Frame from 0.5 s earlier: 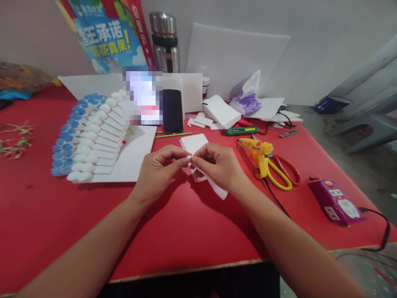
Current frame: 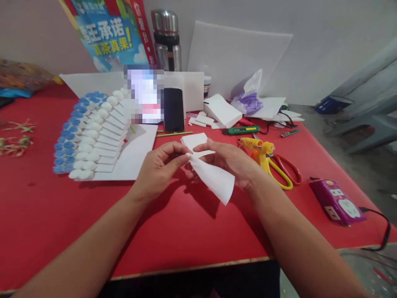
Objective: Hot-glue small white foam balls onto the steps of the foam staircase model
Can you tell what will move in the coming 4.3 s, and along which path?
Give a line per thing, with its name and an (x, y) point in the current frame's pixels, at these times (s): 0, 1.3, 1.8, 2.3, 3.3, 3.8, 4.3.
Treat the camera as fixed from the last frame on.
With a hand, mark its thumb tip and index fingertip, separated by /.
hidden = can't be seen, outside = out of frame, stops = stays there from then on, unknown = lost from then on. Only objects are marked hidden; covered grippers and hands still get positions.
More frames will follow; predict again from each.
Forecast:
white tissue paper sheet: (213, 177) (206, 185) (212, 180) (211, 178) (208, 172) (198, 161) (201, 160)
right hand: (202, 143)/(194, 151) (189, 159)/(193, 165) (193, 159)/(196, 164) (191, 156)/(198, 161) (191, 156)/(182, 155) (193, 158)/(191, 167) (194, 159)/(191, 165)

